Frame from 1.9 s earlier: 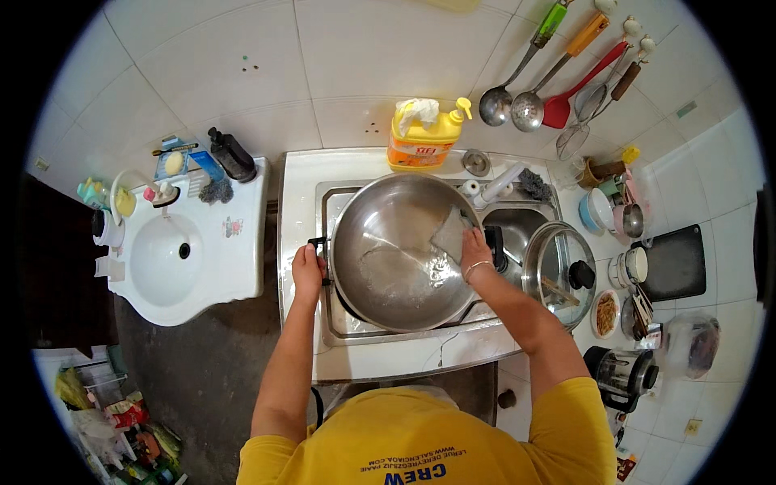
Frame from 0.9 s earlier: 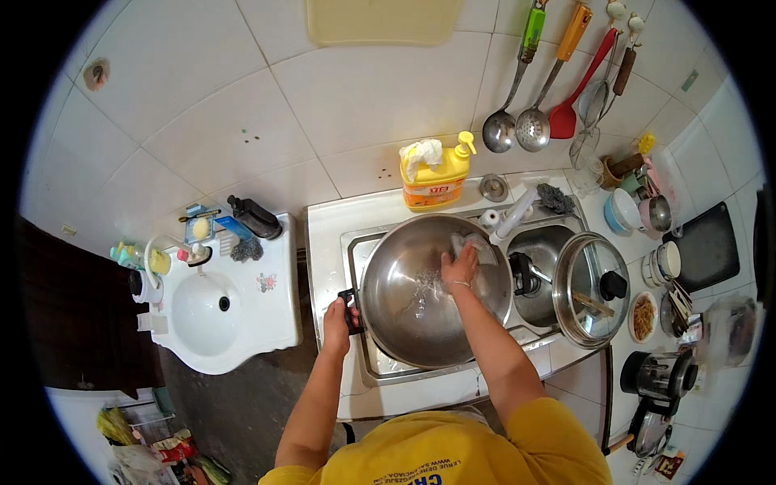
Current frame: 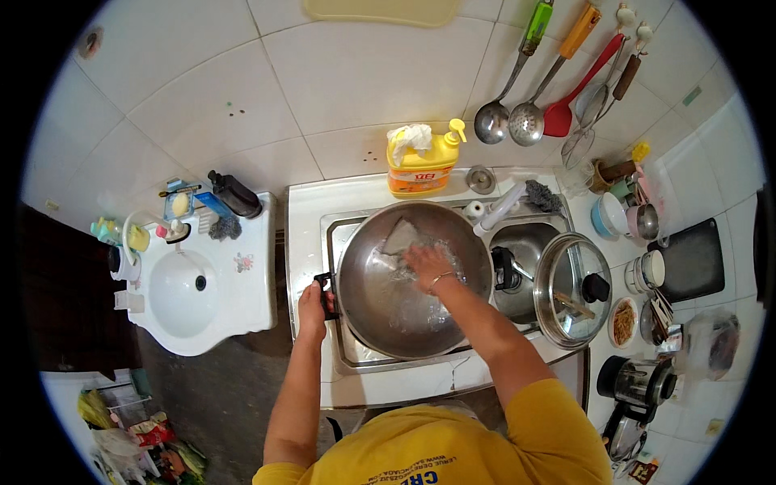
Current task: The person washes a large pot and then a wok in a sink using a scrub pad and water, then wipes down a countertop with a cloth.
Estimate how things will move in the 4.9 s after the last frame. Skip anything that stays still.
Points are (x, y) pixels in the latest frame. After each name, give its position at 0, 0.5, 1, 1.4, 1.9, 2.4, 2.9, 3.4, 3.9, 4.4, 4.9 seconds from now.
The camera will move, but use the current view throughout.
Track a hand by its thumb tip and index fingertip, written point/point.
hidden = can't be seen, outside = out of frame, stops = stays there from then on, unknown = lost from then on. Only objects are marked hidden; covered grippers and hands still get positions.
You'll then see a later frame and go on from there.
gray scrub pad: (401, 240) (453, 327) (421, 316) (435, 255) (425, 256) (414, 339) (341, 297) (448, 235) (373, 287) (460, 263) (479, 297)
left hand: (314, 282)/(326, 284) (318, 277)/(330, 281) (318, 280)/(330, 282) (318, 282)/(330, 286) (313, 282)/(326, 284) (317, 292)/(317, 282) stops
right hand: (417, 272)/(407, 253) (460, 343)/(457, 338) (418, 337)/(420, 327) (425, 283)/(432, 269) (429, 274)/(424, 264) (419, 351)/(418, 343) (343, 286)/(351, 282) (457, 237)/(460, 242) (376, 297)/(387, 287) (464, 267)/(464, 269) (482, 307)/(481, 304)

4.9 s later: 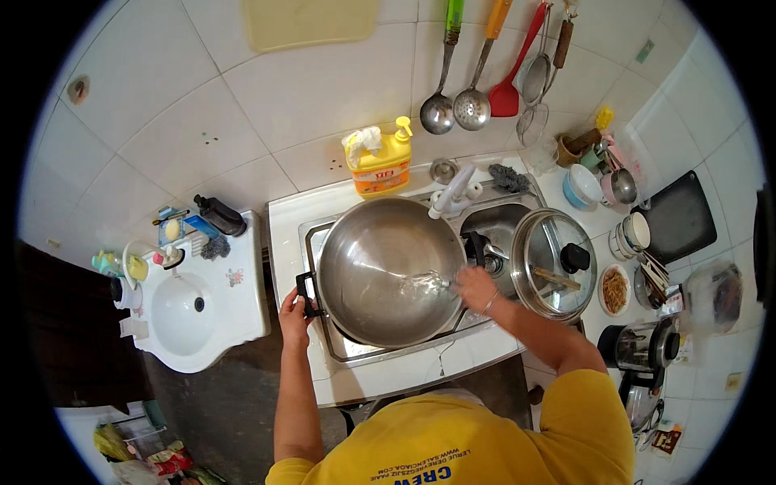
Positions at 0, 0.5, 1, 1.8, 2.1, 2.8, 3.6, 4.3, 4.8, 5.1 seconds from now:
gray scrub pad: (457, 284) (418, 299) (390, 324) (425, 276) (409, 288) (390, 293) (428, 272) (493, 222) (489, 191) (488, 189)
left hand: (301, 298)/(299, 288) (302, 298)/(300, 290) (305, 300)/(303, 291) (303, 299)/(301, 289) (310, 303)/(298, 291) (390, 295)/(387, 288) (385, 312)/(383, 302) (296, 300)/(279, 291) (310, 298)/(289, 289) (307, 303)/(295, 296)
right hand: (461, 293)/(461, 290) (433, 293)/(431, 291) (403, 323)/(403, 319) (430, 273)/(430, 279) (414, 281)/(418, 278) (401, 294)/(398, 292) (428, 247)/(421, 259) (480, 218)/(486, 214) (502, 182)/(497, 185) (479, 233)/(474, 231)

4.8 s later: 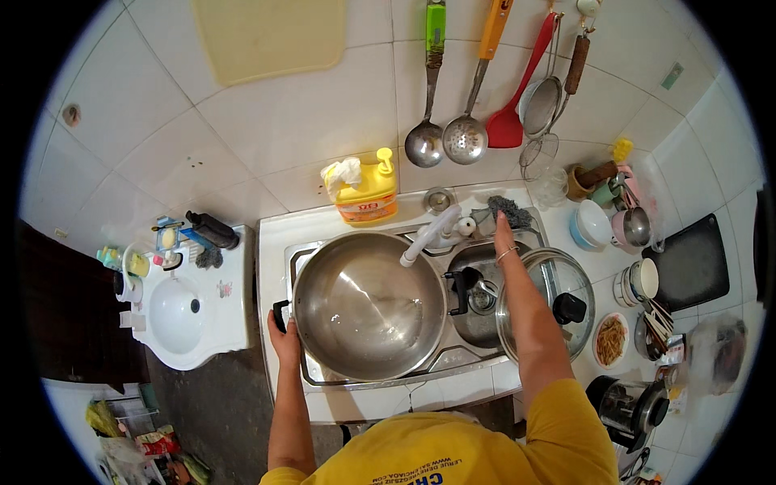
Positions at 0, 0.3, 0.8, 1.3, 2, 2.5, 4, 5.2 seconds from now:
large stainless steel pot with black handles: (370, 306) (370, 305) (361, 299) (339, 308) (340, 303) (318, 305) (328, 316) (356, 460)
left hand: (291, 320)/(272, 309) (289, 324)/(278, 315) (259, 299)/(263, 304) (218, 276)/(227, 281) (217, 275)/(224, 278) (250, 213)/(253, 193) (265, 177)/(268, 169) (224, 431)/(227, 420)
right hand: (502, 214)/(498, 215) (470, 269)/(466, 265) (459, 272)/(452, 272) (465, 287)/(457, 278) (465, 296)/(465, 281) (405, 344)/(403, 331) (384, 331)/(375, 324) (491, 448)/(484, 432)

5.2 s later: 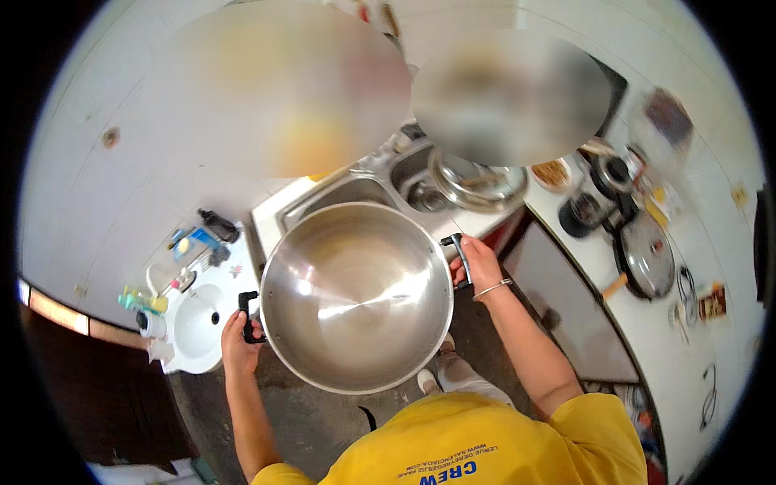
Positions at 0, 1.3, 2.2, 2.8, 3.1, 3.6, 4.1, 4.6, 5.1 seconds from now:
large stainless steel pot with black handles: (356, 298) (656, 438) (697, 427) (703, 414) (702, 412) (702, 412) (710, 414) (712, 405) (712, 405)
left hand: (241, 313)/(244, 310) (680, 376)/(676, 374) (711, 387)/(708, 382) (713, 387)/(712, 375) (713, 387)/(712, 378) (710, 386)/(711, 376) (705, 417)/(713, 405) (695, 446)/(702, 435) (694, 445)/(701, 437)
right hand: (463, 238)/(454, 237) (666, 483)/(663, 478) unknown

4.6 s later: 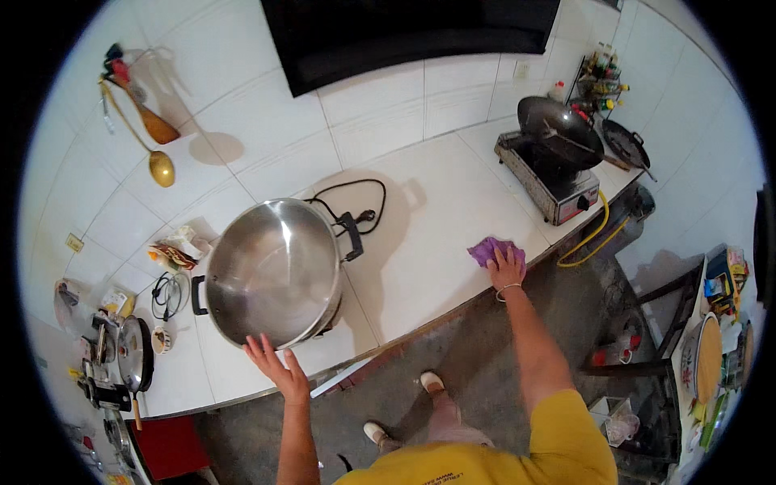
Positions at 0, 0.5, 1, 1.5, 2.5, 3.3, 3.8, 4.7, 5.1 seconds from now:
purple cloth: (495, 253) (428, 283) (455, 261) (492, 184) (497, 209) (467, 167) (476, 160) (464, 244) (465, 232)
left hand: (282, 349)/(263, 334) (295, 338)/(273, 330) (301, 319)/(274, 312) (388, 319)/(362, 314) (463, 295)/(441, 278) (464, 297)/(440, 280) (466, 287)/(439, 276) (463, 285)/(438, 272) (458, 291)/(438, 273)
right hand: (485, 264)/(495, 249) (430, 300)/(424, 286) (465, 266)/(457, 257) (504, 183)/(498, 176) (500, 222)/(500, 216) (464, 186)/(462, 175) (473, 171)/(473, 158) (471, 238)/(461, 242) (474, 240)/(469, 233)

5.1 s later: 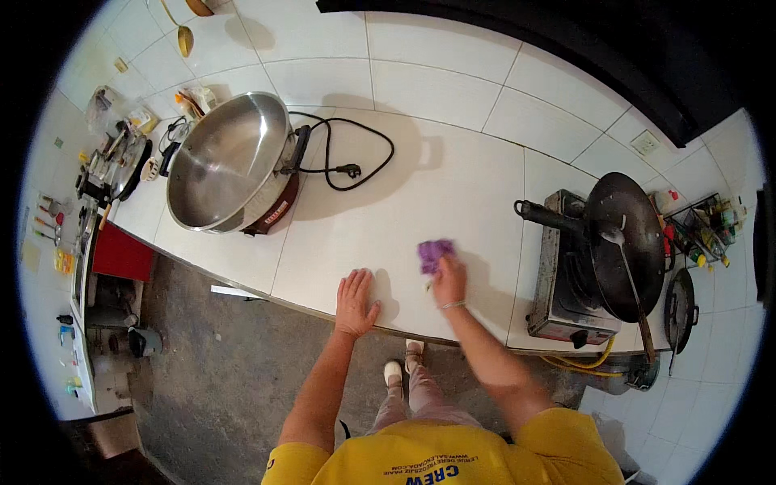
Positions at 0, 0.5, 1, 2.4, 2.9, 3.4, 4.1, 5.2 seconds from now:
purple cloth: (435, 256) (463, 246) (361, 314) (472, 318) (616, 362) (671, 270) (688, 260) (239, 276)
black wok with long handle: (623, 246) (623, 246) (623, 246) (623, 246) (623, 246) (623, 246) (604, 275) (239, 357)
metal ladle with wooden handle: (632, 284) (632, 284) (632, 284) (632, 284) (632, 284) (632, 284) (615, 334) (268, 390)
small pale food scraps: (427, 282) (427, 282) hidden (417, 309) (577, 273) (628, 286) (607, 340) (266, 364)
left hand: (376, 304)/(369, 274) (361, 328)/(374, 330) (343, 323)/(361, 322) (411, 297)/(433, 302) (592, 263)/(604, 265) (597, 242)/(604, 214) (421, 302)/(418, 283) (255, 437)/(251, 436)
right hand: (442, 270)/(442, 260) (465, 259)/(468, 245) (370, 322)/(370, 317) (481, 327)/(482, 315) (633, 364)/(631, 345) (682, 268)/(677, 257) (705, 255)/(696, 239) (233, 255)/(228, 258)

